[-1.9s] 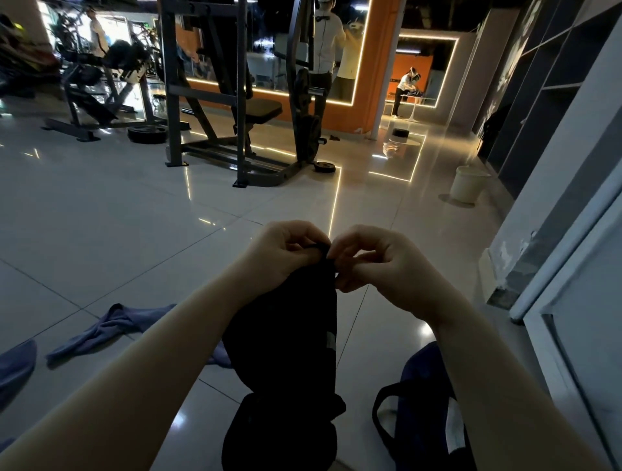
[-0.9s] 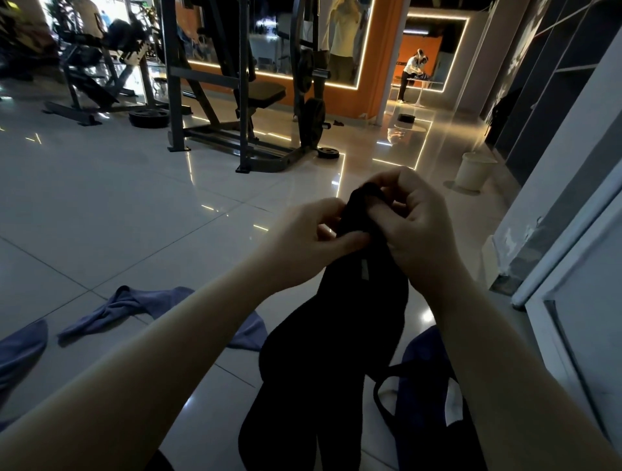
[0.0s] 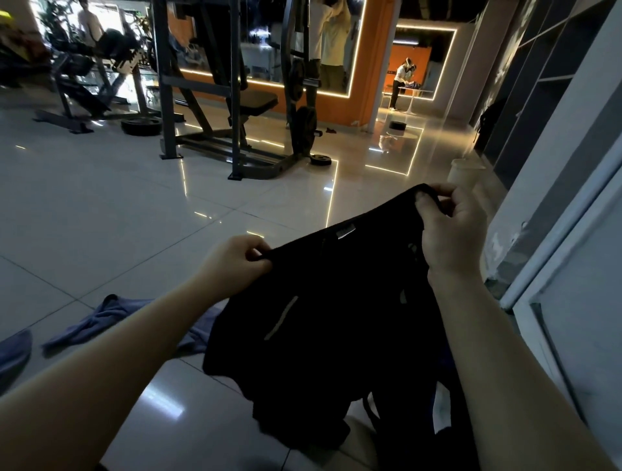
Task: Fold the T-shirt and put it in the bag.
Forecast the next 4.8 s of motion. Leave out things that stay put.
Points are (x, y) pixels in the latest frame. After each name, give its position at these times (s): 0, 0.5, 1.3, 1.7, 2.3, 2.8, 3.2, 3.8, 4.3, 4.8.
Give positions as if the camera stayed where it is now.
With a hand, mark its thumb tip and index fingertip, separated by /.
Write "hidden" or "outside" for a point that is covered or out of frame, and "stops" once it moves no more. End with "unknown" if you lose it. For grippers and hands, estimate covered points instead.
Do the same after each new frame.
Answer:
black T-shirt: (335, 325) (313, 333) (274, 298) (266, 335) (280, 330) (283, 327) (284, 354) (249, 346) (215, 333) (237, 353)
left hand: (272, 258)/(274, 259) (236, 238)/(247, 222) (151, 139)/(164, 153) (202, 239)/(211, 217) (198, 170)/(203, 198) (215, 181)/(217, 198) (179, 248)/(179, 250) (152, 219)/(145, 225) (54, 141)/(55, 123) outside
right hand: (421, 189)/(422, 187) (417, 200)/(408, 221) (401, 185)/(393, 188) (382, 202)/(375, 225) (389, 221)/(383, 229) (391, 215)/(382, 225) (388, 228)/(396, 260) (379, 266)/(376, 272) (429, 179)/(420, 197) outside

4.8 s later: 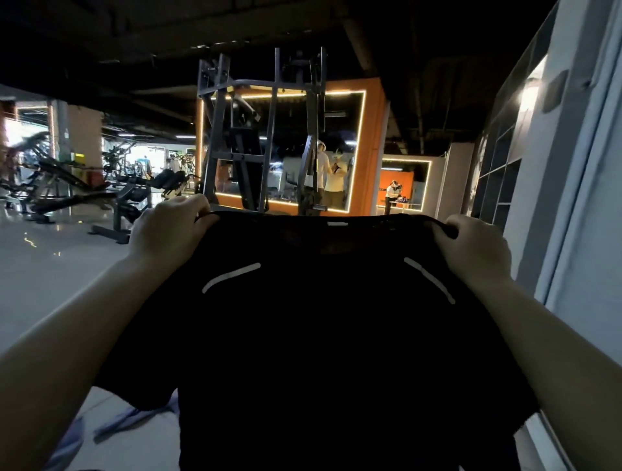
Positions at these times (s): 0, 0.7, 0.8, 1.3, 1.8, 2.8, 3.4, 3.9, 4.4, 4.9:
black T-shirt: (326, 354) outside outside outside outside outside outside outside outside outside
left hand: (219, 212)/(207, 213) (234, 416)/(226, 419) (235, 418)/(228, 420) outside/(290, 467) outside outside (162, 456)/(149, 459) (164, 440)/(157, 444) (249, 452)/(247, 433) outside/(237, 453)
right hand: (429, 213)/(439, 235) (334, 415)/(345, 433) (329, 419)/(338, 436) (364, 456)/(371, 451) (374, 442)/(377, 443) (320, 454)/(325, 440) outside/(252, 463) outside (267, 462)/(268, 457) outside/(322, 468)

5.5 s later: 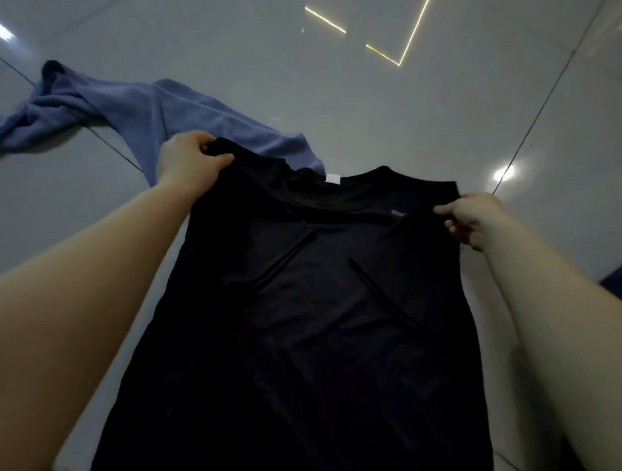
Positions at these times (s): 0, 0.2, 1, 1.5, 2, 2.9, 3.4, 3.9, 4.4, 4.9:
black T-shirt: (311, 330) (330, 287) (327, 330) (340, 346) (334, 359) (327, 392) (318, 433) (306, 442) (308, 450) (305, 444)
left hand: (227, 148)/(219, 146) (229, 69)/(228, 63) (244, 291)/(246, 265) outside/(171, 439) outside/(130, 465) outside outside outside outside outside
right hand: (436, 212)/(444, 204) (479, 145)/(491, 120) (469, 304)/(473, 269) outside/(470, 446) outside/(488, 470) outside outside outside outside outside

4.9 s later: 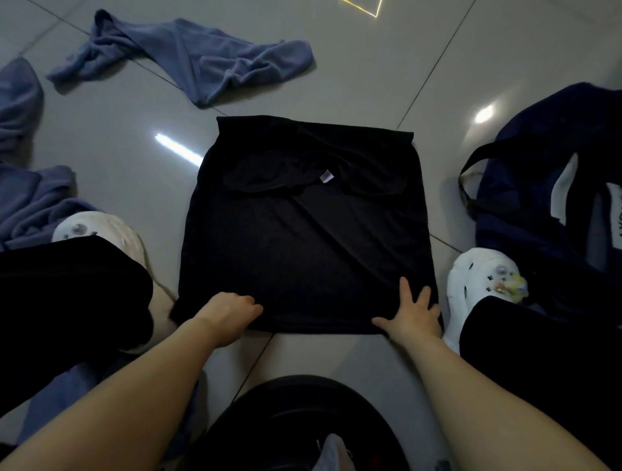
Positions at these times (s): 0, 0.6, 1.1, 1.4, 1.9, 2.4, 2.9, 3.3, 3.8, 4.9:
black T-shirt: (308, 228) (307, 239) (310, 239) (309, 227) (301, 194) (302, 212) (313, 186) (312, 193) stops
left hand: (242, 313)/(255, 308) (271, 266)/(262, 267) (236, 171)/(209, 176) (230, 149)/(212, 149) (211, 80)/(202, 78) (211, 212)/(190, 207) (224, 168)/(217, 169) (215, 212)/(200, 207) (276, 269)/(274, 249) (257, 270)/(260, 248)
right hand: (373, 318)/(405, 275) (375, 274)/(391, 247) (383, 182)/(405, 183) (387, 164)/(394, 162) (401, 95)/(396, 94) (376, 237)/(379, 235) (394, 200)/(397, 199) (400, 229)/(402, 226) (394, 236)/(408, 226) (338, 255)/(343, 237)

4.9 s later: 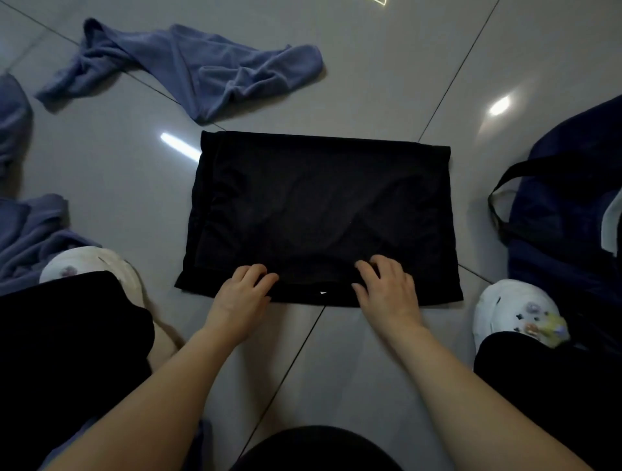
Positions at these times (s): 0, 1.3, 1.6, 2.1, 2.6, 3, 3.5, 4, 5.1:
black T-shirt: (321, 220) (316, 216) (342, 222) (367, 232) (361, 241) (349, 316) (362, 283) (367, 272) (338, 274)
left hand: (265, 305)/(268, 281) (207, 241)/(196, 232) (351, 264)/(349, 233) (387, 292)/(387, 285) (305, 290)/(300, 295) (280, 361)/(264, 341) (302, 256)/(301, 258) (359, 258)/(357, 238) (321, 238)/(321, 233)
right hand: (354, 290)/(360, 268) (212, 163)/(224, 144) (358, 169)/(351, 150) (429, 208)/(441, 209) (400, 283)/(409, 279) (381, 392)/(387, 387) (423, 297)/(423, 299) (406, 253)/(408, 239) (375, 253)/(361, 209)

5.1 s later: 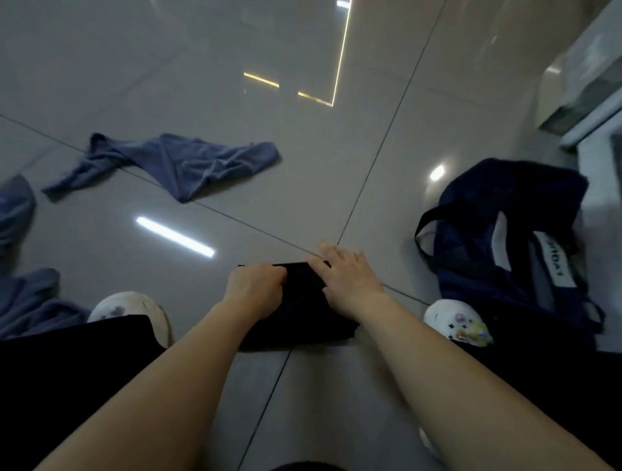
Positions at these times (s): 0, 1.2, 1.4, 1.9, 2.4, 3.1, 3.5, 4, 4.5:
black T-shirt: (299, 306) (294, 294) (294, 294) (294, 294) (294, 294) (294, 294) (294, 294) (294, 294) (277, 261)
navy blue duffel bag: (513, 248) (508, 251) (504, 253) (481, 260) (426, 251) (418, 259) (420, 246) stops
left hand: (281, 275)/(282, 273) (442, 190)/(434, 186) (412, 214)/(405, 209) (387, 240)/(381, 233) (401, 219)/(385, 182) (366, 222)/(366, 180) (340, 233)/(330, 202) (248, 292)/(230, 279) (240, 264)/(245, 233)
right hand: (324, 283)/(310, 251) (493, 252)/(515, 221) (457, 249)/(496, 223) (422, 272)/(444, 232) (410, 223)/(412, 221) (455, 187)/(462, 176) (403, 207)/(420, 173) (298, 322)/(293, 285) (277, 288)/(271, 250)

